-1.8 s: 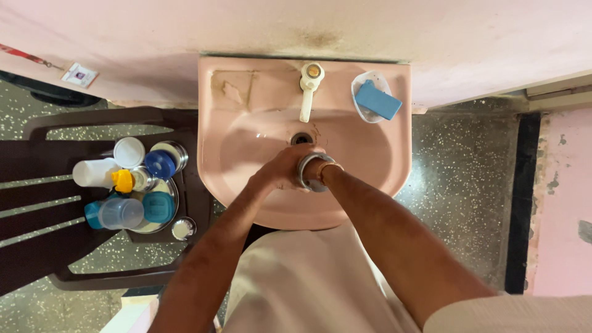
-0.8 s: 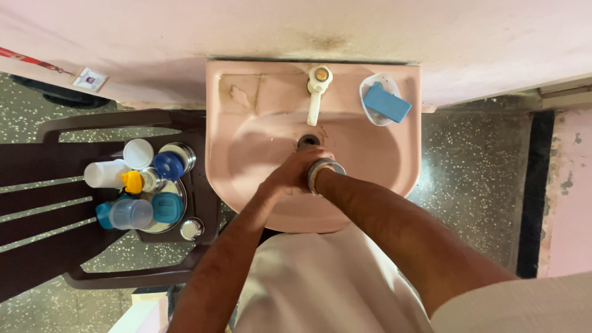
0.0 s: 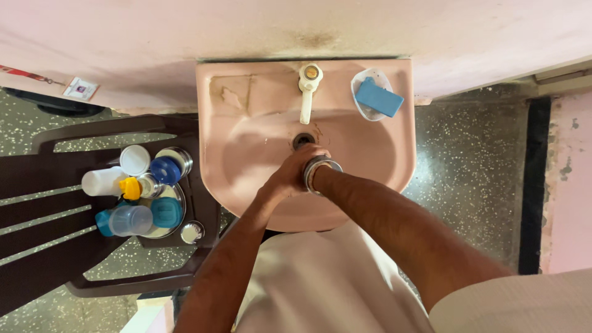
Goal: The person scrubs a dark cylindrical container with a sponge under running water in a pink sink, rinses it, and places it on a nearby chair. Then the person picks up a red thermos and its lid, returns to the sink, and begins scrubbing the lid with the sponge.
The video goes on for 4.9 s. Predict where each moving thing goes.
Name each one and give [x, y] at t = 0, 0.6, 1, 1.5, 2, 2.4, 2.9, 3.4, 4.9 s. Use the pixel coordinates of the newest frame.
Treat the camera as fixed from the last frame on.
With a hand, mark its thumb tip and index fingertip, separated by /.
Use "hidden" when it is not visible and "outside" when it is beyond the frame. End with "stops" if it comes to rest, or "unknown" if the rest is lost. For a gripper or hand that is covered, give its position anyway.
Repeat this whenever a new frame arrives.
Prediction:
dark cylindrical container: [318, 170] [322, 171] [325, 172] [321, 169] [319, 169] [320, 158] [327, 162] [327, 158] [331, 155]
left hand: [325, 187]/[327, 158] [327, 188]/[335, 157] [328, 190]/[339, 159] [327, 187]/[334, 159] [324, 184]/[331, 154] [321, 178]/[325, 143] [334, 179]/[336, 152] [329, 173]/[328, 142] [333, 172]/[329, 139]
right hand: [328, 180]/[327, 152] [332, 182]/[330, 150] [335, 183]/[335, 152] [333, 183]/[333, 151] [330, 175]/[329, 152] [343, 186]/[330, 179] [336, 188]/[324, 171] [340, 181]/[326, 172] [334, 162]/[334, 158]

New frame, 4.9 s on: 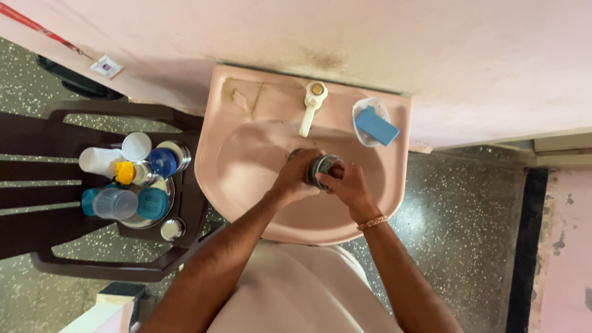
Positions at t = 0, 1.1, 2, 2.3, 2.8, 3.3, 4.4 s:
dark cylindrical container: [320, 170] [273, 147] [259, 157] stops
left hand: [320, 188]/[322, 154] [287, 165]/[275, 141] [273, 177]/[256, 146] [271, 175]/[257, 144] [271, 174]/[260, 146] [271, 173]/[260, 145] [271, 173]/[263, 148]
right hand: [322, 176]/[322, 174] [313, 102]/[313, 83] [288, 151]/[283, 153] [282, 150]/[287, 156] [293, 155]/[285, 150] [297, 140]/[297, 150] [292, 138]/[295, 147]

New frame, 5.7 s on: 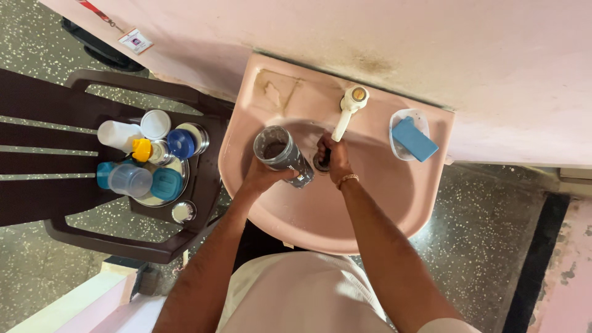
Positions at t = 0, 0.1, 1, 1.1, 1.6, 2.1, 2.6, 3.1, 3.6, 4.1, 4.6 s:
dark cylindrical container: [283, 155] [284, 156] [284, 156] [284, 156] [284, 157] [289, 162] [323, 176] [350, 180] stops
dark green scrub sponge: [326, 155] [327, 157] [345, 176] [347, 176] [427, 169] [394, 136] [374, 115] stops
left hand: [295, 175]/[287, 143] [295, 174]/[287, 144] [296, 175]/[287, 145] [297, 176]/[288, 146] [295, 174]/[285, 142] [298, 173]/[289, 150] [330, 167]/[326, 170] [314, 144]/[324, 160] [337, 137]/[343, 150] [335, 139]/[340, 150] [327, 143]/[336, 149]
right hand: [327, 131]/[331, 146] [327, 132]/[333, 147] [343, 172]/[337, 171] [350, 175]/[339, 176] [441, 167]/[420, 180] [367, 163]/[359, 133] [350, 161]/[357, 143] [356, 207]/[374, 188] [363, 201]/[373, 192] [356, 209]/[374, 184] [364, 196]/[373, 192]

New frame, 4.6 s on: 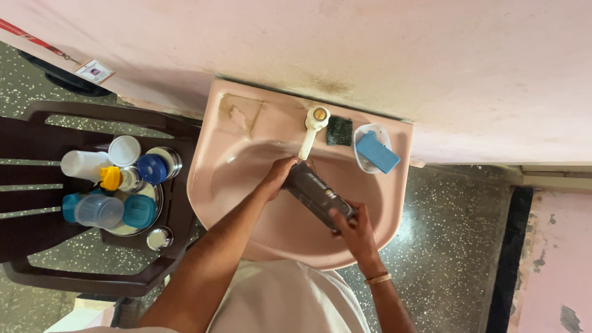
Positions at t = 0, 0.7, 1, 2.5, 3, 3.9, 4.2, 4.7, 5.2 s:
dark cylindrical container: [319, 195] [316, 199] [317, 200] [324, 192] [294, 173] [308, 178] [322, 185] [276, 181] [304, 187]
left hand: [298, 160]/[308, 164] [301, 162]/[303, 164] [302, 163]/[300, 164] [303, 160]/[309, 161] [270, 151]/[268, 151] [277, 159]/[278, 153] [296, 160]/[297, 153] [265, 203]/[251, 166] [283, 206]/[288, 171]
right hand: [335, 211]/[345, 206] [322, 233]/[335, 204] [323, 233]/[335, 204] [360, 195]/[341, 210] [330, 166]/[318, 167] [338, 184]/[344, 175] [351, 199]/[359, 187] [308, 162]/[308, 161] [329, 180]/[343, 172]

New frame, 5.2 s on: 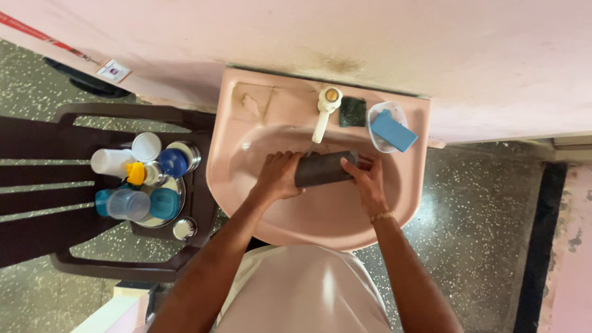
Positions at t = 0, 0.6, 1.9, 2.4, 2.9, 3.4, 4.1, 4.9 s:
dark cylindrical container: [319, 169] [303, 168] [280, 171] [291, 163] [289, 169] [289, 166] [286, 167] [289, 163]
left hand: [299, 189]/[303, 155] [290, 187]/[288, 151] [283, 185]/[282, 158] [306, 189]/[291, 142] [294, 185]/[286, 154] [296, 180]/[289, 148] [294, 181]/[283, 153] [299, 185]/[283, 143]
right hand: [344, 161]/[359, 153] [313, 174]/[325, 157] [318, 146]/[309, 144] [327, 156]/[321, 163] [325, 163]/[322, 167] [323, 153]/[315, 149] [318, 157]/[313, 154] [320, 147]/[314, 148]

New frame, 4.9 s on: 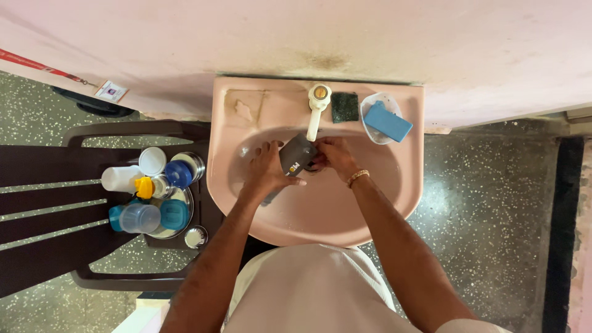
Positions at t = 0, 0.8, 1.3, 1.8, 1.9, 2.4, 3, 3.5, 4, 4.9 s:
dark cylindrical container: [289, 164] [291, 180] [326, 182] [320, 178] [320, 175] [315, 172] [314, 173] [315, 173] [313, 173] [319, 181]
left hand: [300, 185]/[280, 145] [295, 163]/[303, 175] [291, 156]/[298, 162] [303, 135]/[312, 137] [303, 130]/[315, 133] [302, 114]/[323, 125] [300, 114]/[321, 126] [300, 114]/[321, 126] [296, 115]/[314, 127] [294, 145]/[303, 149]
right hand: [319, 145]/[313, 146] [319, 186]/[314, 153] [310, 181]/[324, 153] [306, 173]/[321, 146] [306, 174]/[320, 148] [300, 169]/[316, 148] [299, 170]/[313, 151] [300, 170]/[315, 149] [299, 170]/[314, 147] [315, 199]/[335, 164]

